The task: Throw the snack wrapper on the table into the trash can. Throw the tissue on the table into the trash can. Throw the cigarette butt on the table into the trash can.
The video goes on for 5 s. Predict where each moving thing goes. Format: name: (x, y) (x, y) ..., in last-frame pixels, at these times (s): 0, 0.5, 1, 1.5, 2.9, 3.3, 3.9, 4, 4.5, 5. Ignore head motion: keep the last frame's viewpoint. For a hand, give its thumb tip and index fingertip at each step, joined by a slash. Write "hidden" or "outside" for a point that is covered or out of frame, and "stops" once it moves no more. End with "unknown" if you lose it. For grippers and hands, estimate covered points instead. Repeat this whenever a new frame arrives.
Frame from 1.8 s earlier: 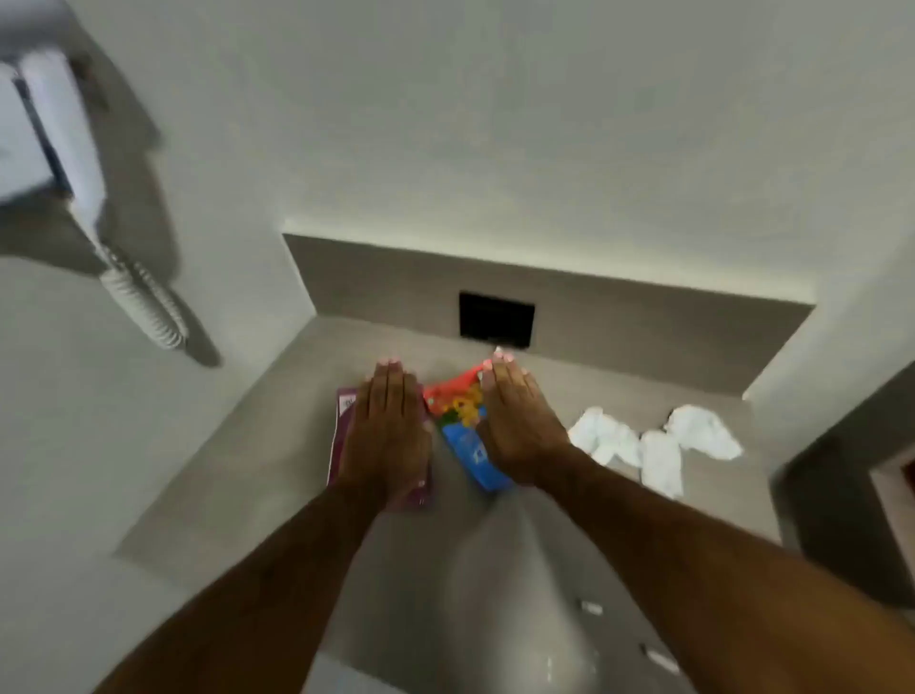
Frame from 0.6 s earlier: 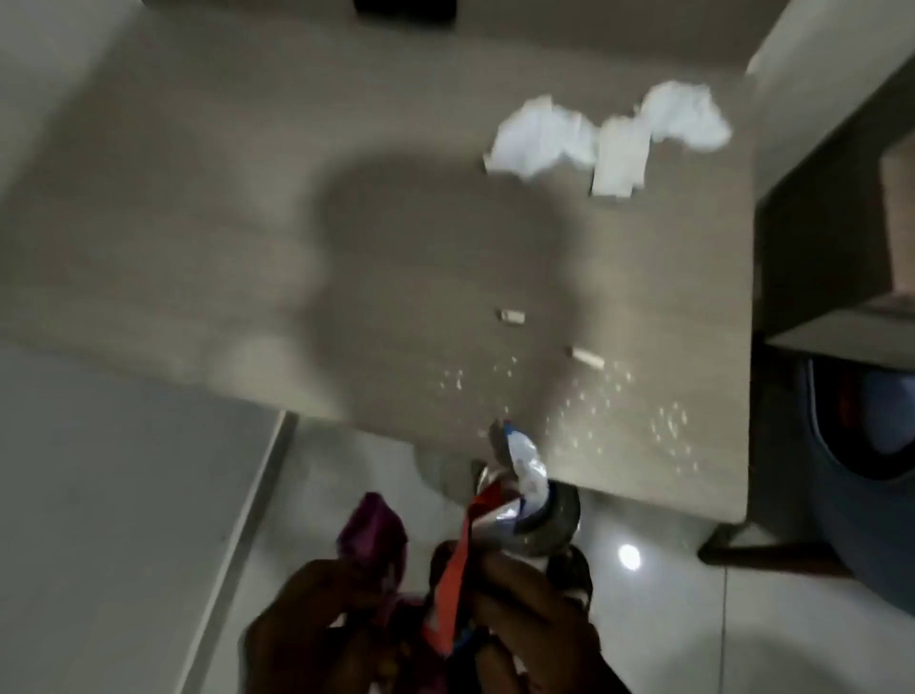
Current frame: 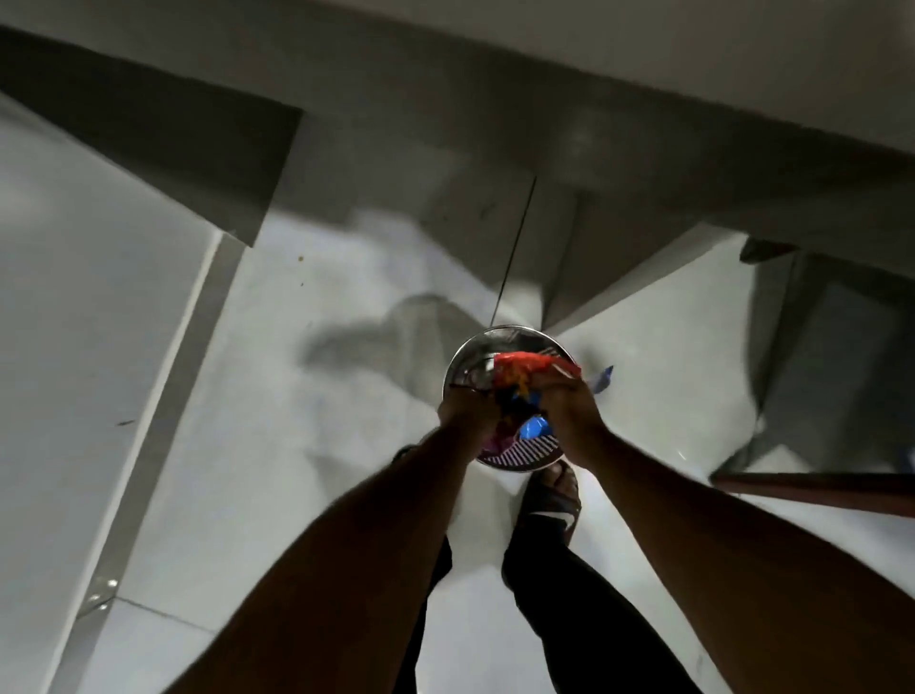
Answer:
crumpled white tissues: outside outside outside outside (493, 445) (503, 406) (511, 429) stops
long cigarette butt: outside outside outside outside outside outside outside outside hidden (577, 442)
left hand: (495, 403)/(486, 401) (413, 391)/(397, 337) unknown
right hand: (542, 390)/(526, 382) (505, 419)/(514, 366) unknown

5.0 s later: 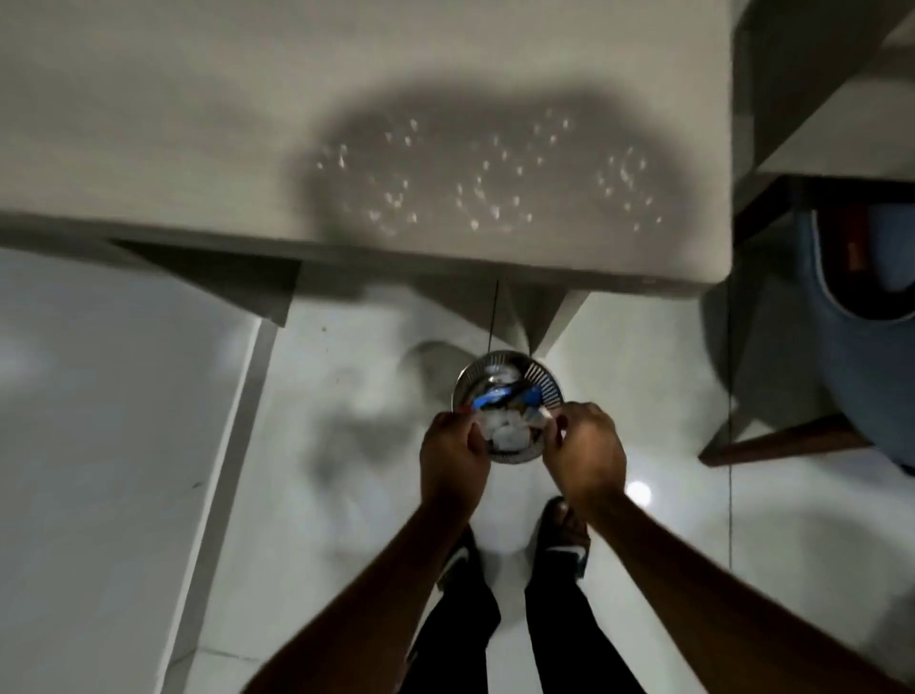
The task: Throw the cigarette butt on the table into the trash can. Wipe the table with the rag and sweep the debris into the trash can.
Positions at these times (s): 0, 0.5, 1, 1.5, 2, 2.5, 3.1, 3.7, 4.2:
red rag: outside outside outside outside outside (835, 207) (580, 425) (743, 428) outside
metal mesh trash can: (508, 405) (508, 405) (508, 405) (508, 405) (508, 405) (508, 405) (511, 405) (482, 393) (478, 383)
left hand: (473, 432)/(478, 420) (483, 414)/(472, 366) outside outside outside (548, 294)/(466, 207) (499, 433)/(472, 453) (492, 472)/(474, 453) (459, 454)/(441, 446)
right hand: (556, 420)/(557, 420) (541, 397)/(551, 372) outside outside outside (826, 167)/(848, 200) (595, 426)/(593, 416) (754, 449)/(790, 357) outside

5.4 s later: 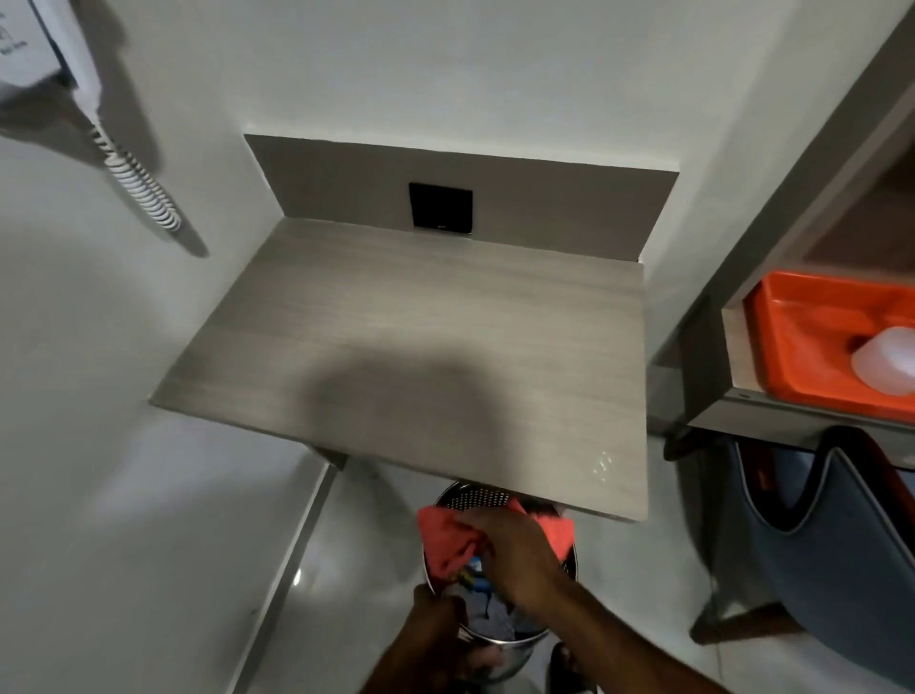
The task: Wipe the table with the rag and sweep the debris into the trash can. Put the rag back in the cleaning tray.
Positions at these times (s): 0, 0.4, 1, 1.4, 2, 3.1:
red rag: (479, 537) (640, 425) (568, 599) (565, 590) (592, 569) (822, 334)
metal mesh trash can: (497, 575) (549, 574) (531, 579) (532, 581) (555, 608) hidden
left hand: (475, 608)/(465, 597) (539, 619)/(538, 597) (517, 620)/(508, 611) (525, 608)/(518, 604) (614, 566)/(603, 529) (824, 283)/(845, 252)
right hand: (477, 555)/(457, 517) (618, 448)/(601, 426) (566, 624)/(558, 583) (577, 596)/(561, 566) (572, 630)/(631, 566) (831, 347)/(832, 355)

